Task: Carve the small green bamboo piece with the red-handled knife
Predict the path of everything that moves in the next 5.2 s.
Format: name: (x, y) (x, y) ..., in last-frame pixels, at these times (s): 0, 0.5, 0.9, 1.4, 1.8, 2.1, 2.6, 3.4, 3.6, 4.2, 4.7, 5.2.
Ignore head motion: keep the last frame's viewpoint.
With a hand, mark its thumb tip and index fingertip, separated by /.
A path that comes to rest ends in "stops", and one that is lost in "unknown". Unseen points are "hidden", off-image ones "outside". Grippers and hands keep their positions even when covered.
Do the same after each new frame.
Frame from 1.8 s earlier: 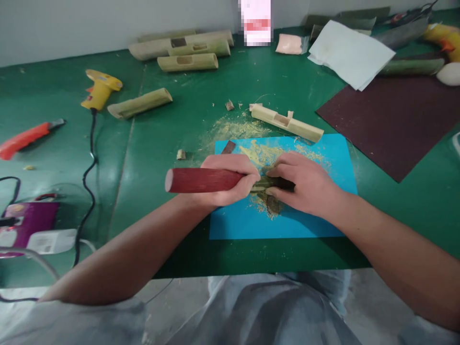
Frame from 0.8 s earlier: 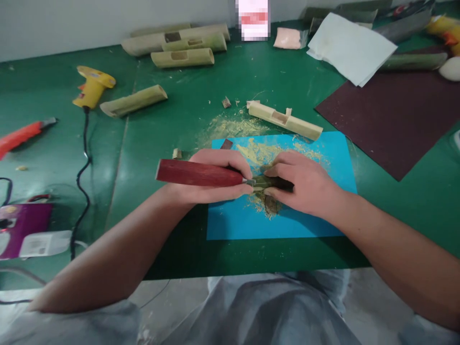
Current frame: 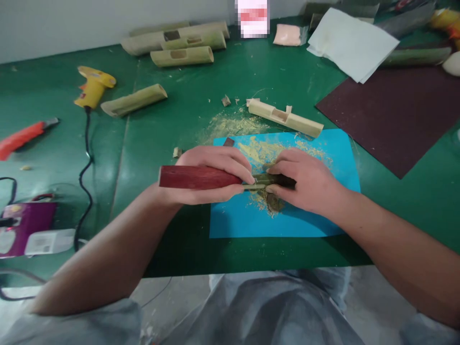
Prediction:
red-handled carving knife: (208, 178) (211, 171) (207, 171) (221, 149) (260, 160) (287, 149) (292, 169) (283, 172) (287, 182) (290, 179) (289, 172) (290, 172)
left hand: (246, 189)/(252, 187) (244, 181)/(247, 175) (240, 178)/(245, 176) (260, 154)/(257, 136) (255, 160)/(243, 165) (251, 164)/(247, 151) (255, 183)/(254, 180) (254, 182)/(261, 176) (254, 182)/(262, 177) (260, 185)/(260, 176) stops
right hand: (269, 185)/(272, 181) (270, 185)/(273, 181) (270, 186)/(271, 179) (268, 181)/(266, 137) (241, 177)/(250, 156) (287, 150)/(284, 139) (294, 179)/(288, 163) (280, 178)/(279, 171) (263, 185)/(273, 184) (266, 173)/(273, 184) (264, 164)/(273, 177) (267, 161)/(274, 177)

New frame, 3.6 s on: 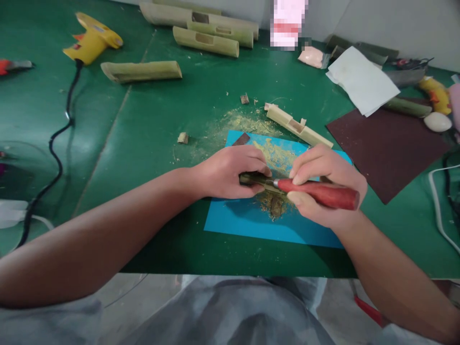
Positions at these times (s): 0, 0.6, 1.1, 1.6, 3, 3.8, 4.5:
red-handled carving knife: (311, 192) (312, 189) (312, 183) (314, 183) (317, 185) (312, 208) (317, 185)
right hand: (287, 191)/(296, 191) (288, 179)/(294, 191) (289, 171)/(293, 185) (295, 169)/(295, 184) (305, 176)/(291, 181) (295, 207)/(282, 196) (294, 173)/(292, 185)

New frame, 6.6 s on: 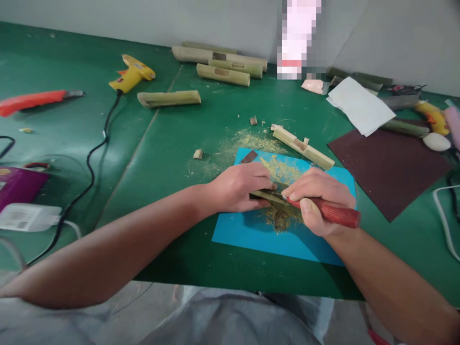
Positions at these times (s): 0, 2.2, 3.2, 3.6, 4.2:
red-handled carving knife: (321, 209) (322, 198) (316, 196) (316, 196) (316, 192)
right hand: (297, 198)/(293, 205) (322, 192)/(297, 195) (322, 207)/(292, 196) (325, 207)/(293, 195) (323, 198)/(291, 192)

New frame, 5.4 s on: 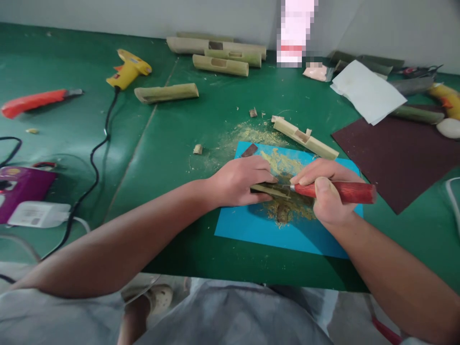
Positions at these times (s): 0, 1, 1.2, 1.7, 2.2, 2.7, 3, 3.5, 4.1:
red-handled carving knife: (328, 191) (326, 175) (325, 174) (325, 175) (321, 173) (318, 170) (319, 169) (316, 167) (314, 164)
right hand: (313, 177)/(306, 190) (288, 179)/(291, 189) (285, 185)/(290, 192) (285, 189)/(290, 188) (280, 193)/(287, 194) (285, 190)/(290, 193) (297, 194)/(286, 191) (290, 190)/(284, 188) (292, 191)/(281, 182)

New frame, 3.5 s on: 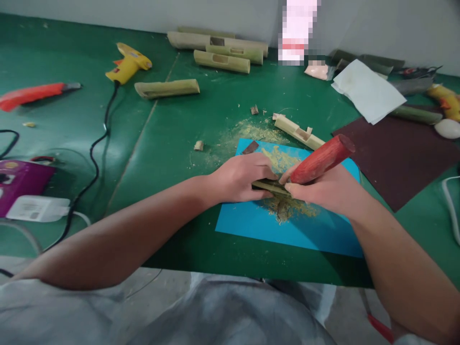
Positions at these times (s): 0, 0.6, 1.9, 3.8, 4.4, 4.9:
right hand: (290, 187)/(284, 185) (292, 188)/(281, 179) (285, 179)/(299, 182) (277, 164)/(294, 182) (282, 163)/(293, 176) (278, 168)/(288, 179)

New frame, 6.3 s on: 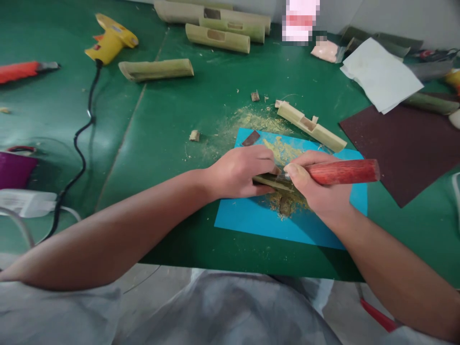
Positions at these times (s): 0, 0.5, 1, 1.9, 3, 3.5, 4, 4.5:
right hand: (283, 165)/(291, 179) (292, 162)/(297, 179) (288, 165)/(302, 184) (286, 164)/(295, 182) (283, 167)/(294, 184) (287, 160)/(296, 179) (285, 162)/(295, 181) (285, 164)/(297, 184)

